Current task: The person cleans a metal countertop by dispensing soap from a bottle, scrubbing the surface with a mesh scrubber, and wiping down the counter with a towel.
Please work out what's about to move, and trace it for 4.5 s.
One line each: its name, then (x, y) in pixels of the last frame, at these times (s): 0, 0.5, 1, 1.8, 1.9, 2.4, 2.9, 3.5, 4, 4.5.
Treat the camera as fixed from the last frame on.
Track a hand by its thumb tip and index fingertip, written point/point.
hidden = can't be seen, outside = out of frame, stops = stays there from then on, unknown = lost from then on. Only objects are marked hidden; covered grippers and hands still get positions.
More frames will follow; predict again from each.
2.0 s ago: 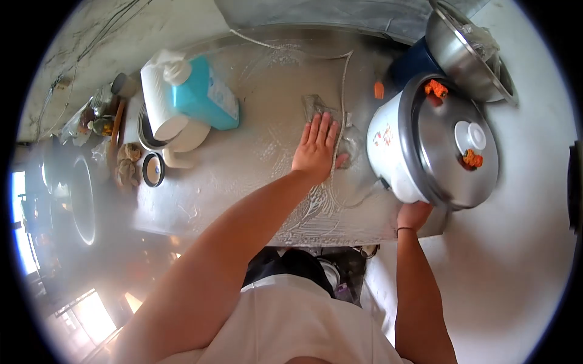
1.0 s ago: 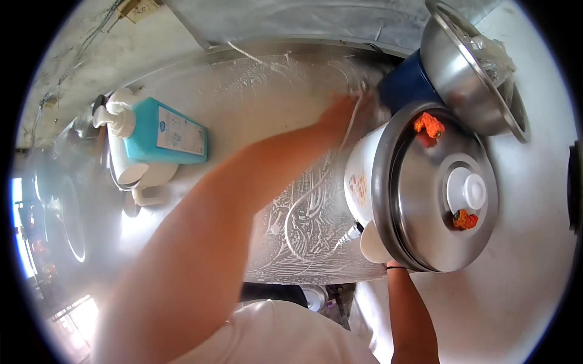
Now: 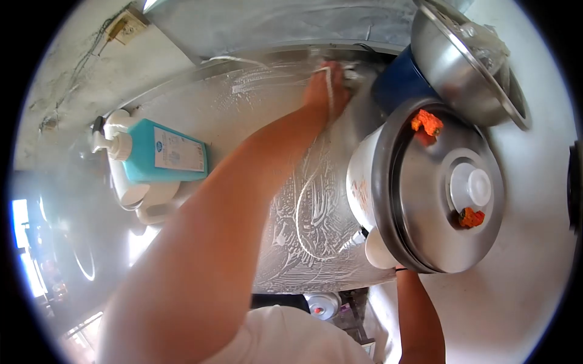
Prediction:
gray mesh scrubber cloth: (335, 73) (361, 121) (354, 92) (274, 177) (286, 183) (321, 200) (326, 167) (229, 213) (157, 249) (135, 231)
white power cord: (328, 127) (328, 151) (331, 130) (260, 169) (260, 176) (271, 177) (284, 182) (272, 154) stops
left hand: (344, 88)/(339, 65) (358, 145)/(368, 126) (351, 118)/(361, 96) (286, 199)/(272, 166) (296, 204)/(286, 170) (318, 223)/(329, 196) (337, 190)/(338, 161) (249, 229)/(232, 203) (169, 256)/(150, 246) (138, 237)/(126, 227)
right hand: (398, 225)/(406, 215) (400, 229)/(407, 219) (402, 229)/(409, 219) (407, 228)/(410, 221) (408, 228)/(409, 220) (406, 224)/(412, 217) (409, 221)/(415, 216) (412, 218)/(419, 215) (403, 230)/(412, 219) (327, 293)/(330, 279)

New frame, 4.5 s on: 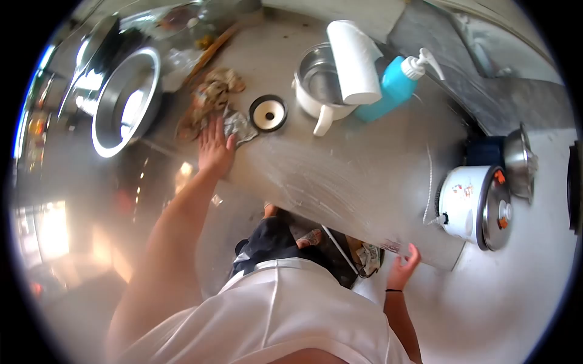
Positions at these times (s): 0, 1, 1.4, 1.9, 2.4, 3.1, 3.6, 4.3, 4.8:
gray mesh scrubber cloth: (232, 126) (259, 175) (370, 170) (402, 104) (408, 122) (377, 130) (308, 160) (327, 141) (379, 86)
blue soap pump bottle: (392, 88) (406, 185) (441, 274) (464, 260) stops
small white electric pot with handle: (322, 84) (322, 84) (322, 84) (322, 84) (322, 84) (322, 84) (321, 81) (382, 141) (405, 183)
white paper towel roll: (355, 62) (355, 62) (355, 62) (355, 62) (355, 62) (355, 62) (353, 63) (415, 126) (438, 173)
left hand: (233, 133)/(220, 114) (250, 190)/(259, 162) (364, 183)/(376, 157) (404, 112)/(399, 90) (412, 136)/(414, 116) (382, 139)/(377, 114) (304, 181)/(307, 150) (326, 162)/(330, 133) (382, 99)/(381, 77)
right hand: (399, 255)/(411, 243) (444, 191)/(450, 188) (466, 289)/(469, 289) (485, 267)/(487, 265) (488, 275)/(488, 270) (428, 270)/(427, 264) (310, 127)/(317, 119) (392, 184)/(388, 185) (418, 233)/(414, 227)

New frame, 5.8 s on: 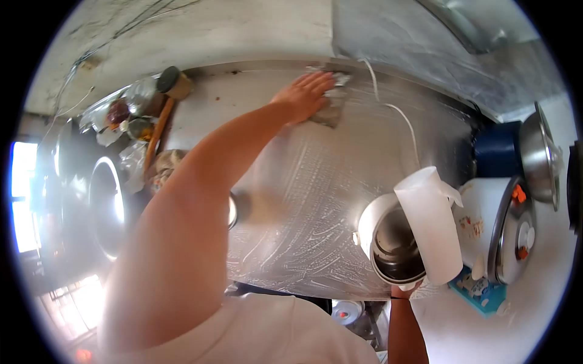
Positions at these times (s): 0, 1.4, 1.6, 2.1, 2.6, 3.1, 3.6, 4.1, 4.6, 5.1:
gray mesh scrubber cloth: (326, 94) (321, 137) (198, 118) (330, 183) (290, 160) (216, 228) (277, 155) (244, 175) (235, 108) (233, 118)
small round black-rimmed lid: (231, 210) (231, 210) (231, 210) (231, 210) (231, 210) (231, 210) (299, 151) (317, 143) stops
left hand: (326, 97)/(332, 77) (325, 160)/(330, 128) (214, 115)/(202, 98) (337, 205)/(333, 168) (316, 173)/(296, 144) (223, 224)/(196, 207) (298, 164)/(282, 131) (254, 172)/(243, 151) (245, 99)/(232, 81) (242, 111)/(231, 92)
right hand: (417, 268)/(413, 254) (405, 256)/(414, 250) stops

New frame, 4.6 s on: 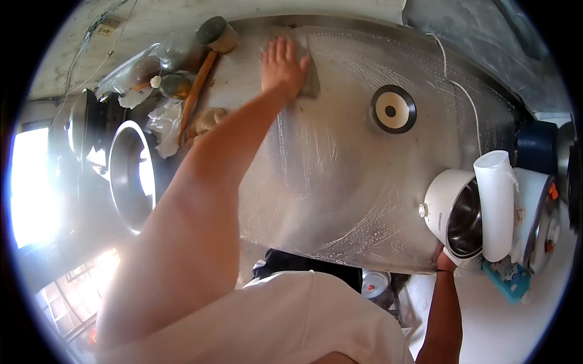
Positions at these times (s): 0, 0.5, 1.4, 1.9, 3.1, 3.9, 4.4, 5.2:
gray mesh scrubber cloth: (293, 64) (291, 74) (295, 63) (313, 167) (249, 76) (334, 57) (263, 24) (422, 42)
left hand: (307, 55)/(290, 36) (303, 67)/(290, 46) (308, 54)/(292, 35) (326, 177)/(326, 145) (257, 62)/(237, 50) (347, 53)/(333, 36) (263, 16)/(262, 6) (437, 50)/(451, 45)

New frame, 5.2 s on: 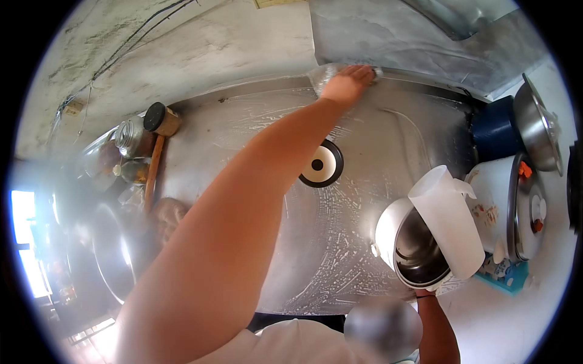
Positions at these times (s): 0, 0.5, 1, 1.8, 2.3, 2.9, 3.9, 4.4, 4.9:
gray mesh scrubber cloth: (342, 78) (220, 94) (208, 95) (413, 83) (448, 93) (259, 81) (224, 120) (295, 105) (260, 129)
white power cord: (410, 123) (410, 123) (410, 123) (410, 123) (481, 148) (459, 119) stops
left hand: (359, 81)/(371, 70) (233, 91)/(245, 73) (211, 92)/(213, 81) (427, 87)/(437, 83) (444, 93)/(460, 88) (270, 85)/(289, 69) (232, 117)/(235, 101) (304, 108)/(314, 93) (277, 132)/(287, 114)
right hand: (422, 259)/(437, 249) (422, 257)/(437, 246) (442, 256)/(431, 243) (416, 259)/(421, 252) (415, 257)/(420, 251) (437, 255)/(427, 243) (420, 259)/(426, 251) (426, 258)/(432, 245) (428, 254)/(435, 243)

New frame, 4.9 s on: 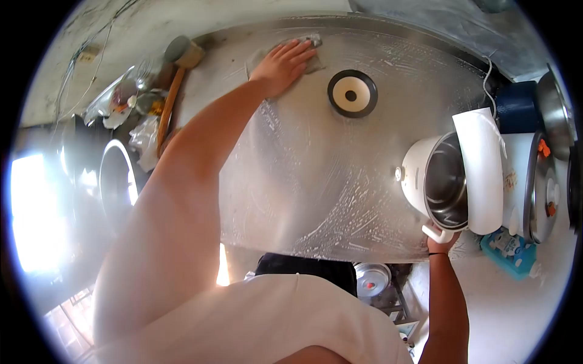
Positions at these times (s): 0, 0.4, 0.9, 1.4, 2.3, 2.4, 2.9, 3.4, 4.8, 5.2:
gray mesh scrubber cloth: (288, 60) (354, 194) (212, 222) (190, 214) (184, 145) (184, 137) (217, 65) (280, 96) (356, 136) (308, 170)
beige towel with colored stripes: (181, 153) (181, 153) (181, 153) (181, 153) (290, 184) (295, 189) (291, 188) (296, 188) (333, 225) (332, 224)
left hand: (305, 64)/(316, 48) (362, 208)/(374, 187) (232, 212)/(218, 194) (205, 216)/(194, 197) unknown
right hand: (442, 215)/(450, 206) (440, 211)/(447, 202) (444, 201)/(449, 196) (355, 250)/(354, 240) (297, 209)/(295, 195) (303, 214)/(303, 201) (298, 215)/(301, 202) (301, 216)/(301, 202) (339, 253)/(342, 242) (339, 253)/(343, 241)

